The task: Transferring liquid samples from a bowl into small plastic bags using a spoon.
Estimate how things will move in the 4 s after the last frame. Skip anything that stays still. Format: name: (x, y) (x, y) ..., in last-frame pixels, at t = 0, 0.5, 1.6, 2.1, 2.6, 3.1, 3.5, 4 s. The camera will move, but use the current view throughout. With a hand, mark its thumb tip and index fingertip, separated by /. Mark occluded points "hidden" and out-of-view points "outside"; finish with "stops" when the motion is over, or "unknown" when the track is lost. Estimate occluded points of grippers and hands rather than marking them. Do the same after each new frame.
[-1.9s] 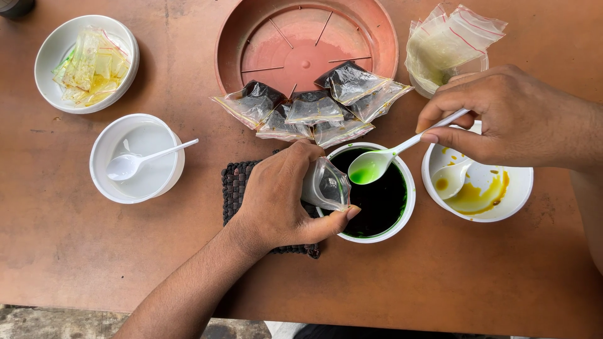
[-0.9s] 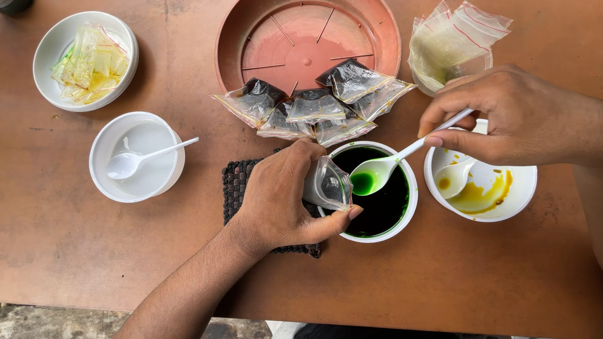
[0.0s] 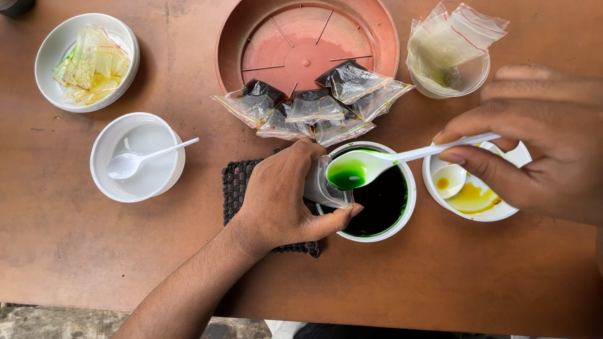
green-stained white plastic spoon: (400, 157) (412, 149) (390, 160) (391, 175) (408, 163) (417, 156) (392, 177) (413, 156)
small clear zip bag: (325, 186) (327, 184) (297, 193) (312, 193) (320, 193) (326, 194) (326, 198) (324, 187)
left hand: (356, 207)/(322, 165) (356, 209)/(319, 164) (325, 228)/(300, 178) (338, 224)/(318, 167) (344, 223)/(318, 170) (351, 219)/(324, 168) (354, 219)/(325, 171) (349, 212)/(318, 165)
right hand: (441, 158)/(440, 138) (465, 154)/(455, 132) (415, 151)/(413, 151) (408, 164)/(411, 165) (437, 148)/(435, 145) (452, 142)/(451, 135) (428, 176)/(430, 163) (460, 160)/(458, 142)

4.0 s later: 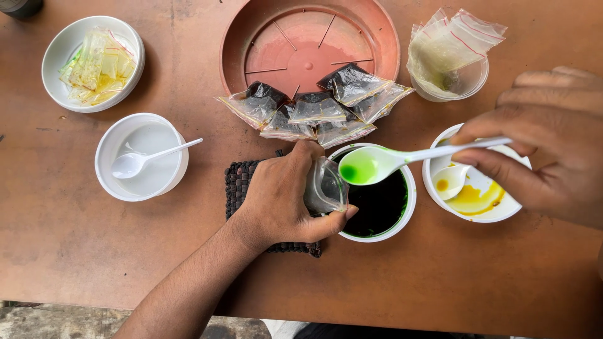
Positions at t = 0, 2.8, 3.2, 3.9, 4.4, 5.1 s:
green-stained white plastic spoon: (413, 156) (411, 211) (399, 206) (385, 178) (387, 155) (387, 158)
small clear zip bag: (326, 186) (307, 175) (303, 170) (300, 169) (304, 176) (308, 182)
left hand: (351, 211)/(320, 165) (339, 194)/(300, 148) (333, 188)/(297, 144) (327, 187)/(293, 145) (333, 200)/(302, 152) (335, 210)/(304, 157)

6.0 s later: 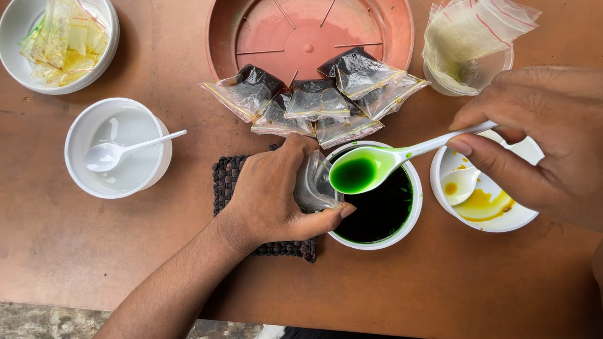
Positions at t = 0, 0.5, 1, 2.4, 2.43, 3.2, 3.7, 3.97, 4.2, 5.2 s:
green-stained white plastic spoon: (410, 152) (379, 170) (372, 177) (388, 163) (386, 165) (441, 160) (420, 172) (418, 172) (410, 159) (406, 167)
small clear zip bag: (318, 184) (318, 189) (316, 186) (319, 181) (319, 181) (317, 180) (285, 195) (286, 202) (292, 194) (315, 193)
left hand: (350, 210)/(315, 160) (351, 208)/(315, 161) (349, 206)/(312, 156) (350, 204)/(314, 159) (349, 204)/(314, 159) (347, 204)/(306, 156) (305, 215)/(281, 160) (325, 241)/(287, 187) (330, 231)/(294, 186) (342, 226)/(313, 169)
right hand: (453, 136)/(457, 139) (421, 173)/(437, 150) (416, 184)/(428, 164) (437, 169)/(452, 156) (433, 171)/(449, 156) (480, 147)/(483, 149) (446, 160)/(454, 159) (443, 157)/(449, 160) (439, 147)/(443, 150) (430, 153)/(434, 157)

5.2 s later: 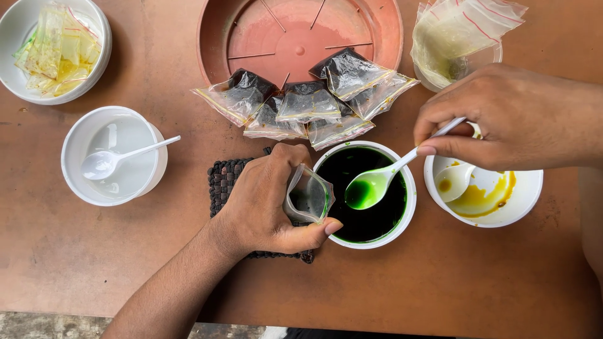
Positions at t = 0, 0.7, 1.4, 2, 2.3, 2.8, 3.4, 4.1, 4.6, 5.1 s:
green-stained white plastic spoon: (398, 166) (418, 149) (373, 173) (426, 157) (433, 153) (411, 146) (408, 145) (413, 143) (410, 157) (381, 174)
small clear zip bag: (308, 195) (313, 190) (311, 194) (298, 198) (288, 199) (295, 192) (300, 195) (304, 197) (305, 198) (307, 207)
left hand: (335, 226)/(305, 171) (343, 217)/(305, 166) (346, 215)/(302, 163) (337, 222)/(294, 174) (321, 226)/(292, 177) (322, 216)/(301, 170) (328, 222)/(302, 172) (334, 223)/(300, 178) (333, 220)/(304, 178) (337, 225)/(302, 182)
right hand: (421, 151)/(426, 154) (462, 133)/(455, 128) (422, 187)/(430, 156) (491, 168)/(476, 144) (470, 142)/(473, 143) (440, 133)/(447, 138) (435, 130)/(440, 138) (446, 126)/(444, 130) (442, 139)/(447, 142) (425, 170)/(419, 161)

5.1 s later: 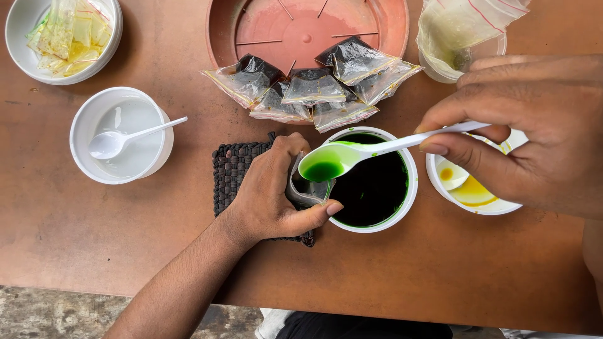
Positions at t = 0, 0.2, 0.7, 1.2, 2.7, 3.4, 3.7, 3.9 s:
green-stained white plastic spoon: (382, 148) (375, 153) (362, 164) (407, 128) (386, 163) (388, 175) (403, 158) (415, 145)
right hand: (424, 142)/(419, 136) (421, 155)/(419, 138) (409, 165)/(413, 148) (442, 112)/(446, 115) (404, 152)/(411, 159) (406, 160)/(412, 172) (433, 140)/(433, 145) (451, 126)/(450, 129)

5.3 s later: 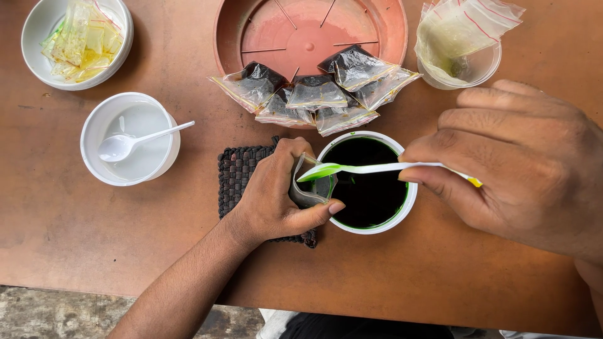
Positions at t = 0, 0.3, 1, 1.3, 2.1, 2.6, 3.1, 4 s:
green-stained white plastic spoon: (363, 169) (413, 131) (396, 140) (394, 147) (405, 172) (409, 175) (415, 163) (393, 145)
right hand: (399, 166)/(411, 156) (448, 118)/(446, 118) (420, 128)/(426, 130) (418, 136)/(422, 140) (423, 155)/(429, 166) (422, 159)/(430, 171) (444, 141)/(444, 149) (426, 130)/(429, 132)

